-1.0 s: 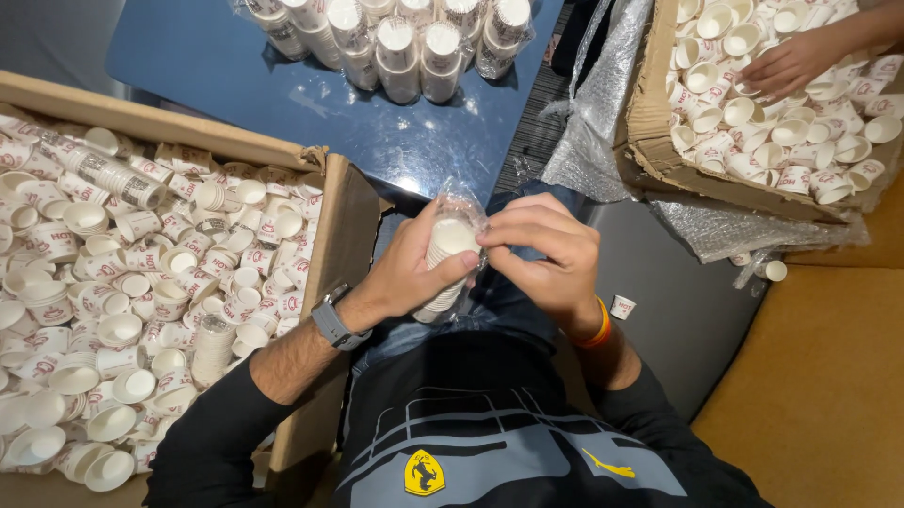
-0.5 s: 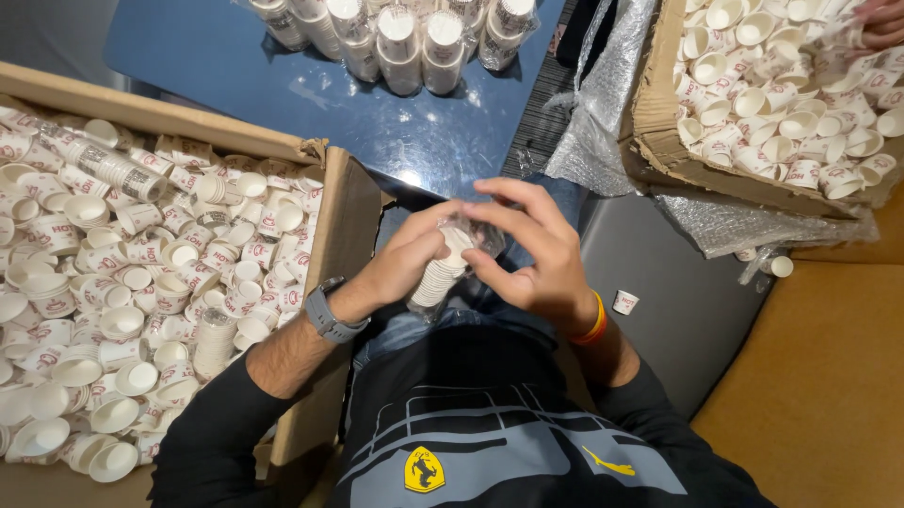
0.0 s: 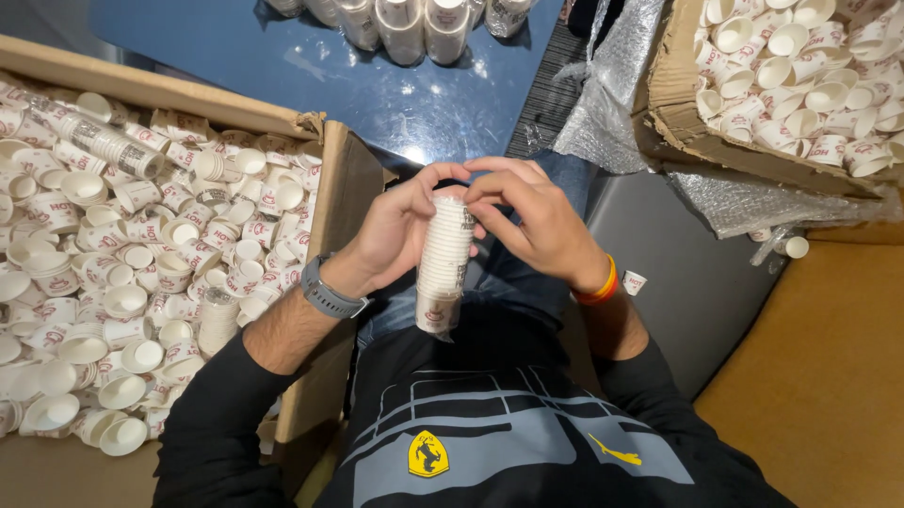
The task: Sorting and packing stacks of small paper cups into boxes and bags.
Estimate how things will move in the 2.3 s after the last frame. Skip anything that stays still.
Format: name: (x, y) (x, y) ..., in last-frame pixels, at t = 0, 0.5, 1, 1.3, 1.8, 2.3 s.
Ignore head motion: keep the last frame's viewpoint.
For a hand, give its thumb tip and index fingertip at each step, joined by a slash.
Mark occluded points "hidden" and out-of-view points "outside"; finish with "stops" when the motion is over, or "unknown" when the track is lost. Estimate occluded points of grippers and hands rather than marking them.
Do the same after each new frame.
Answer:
plastic-wrapped stack of paper cups: (444, 262) (438, 224) (482, 158) (545, 65) outside outside
left hand: (433, 199)/(469, 174) (435, 162)/(458, 156) (415, 153)/(418, 134) (296, 46)/(314, 39) outside outside
right hand: (476, 211)/(470, 193) (476, 231)/(476, 166) (471, 174)/(489, 130) (515, 91)/(546, 56) outside outside

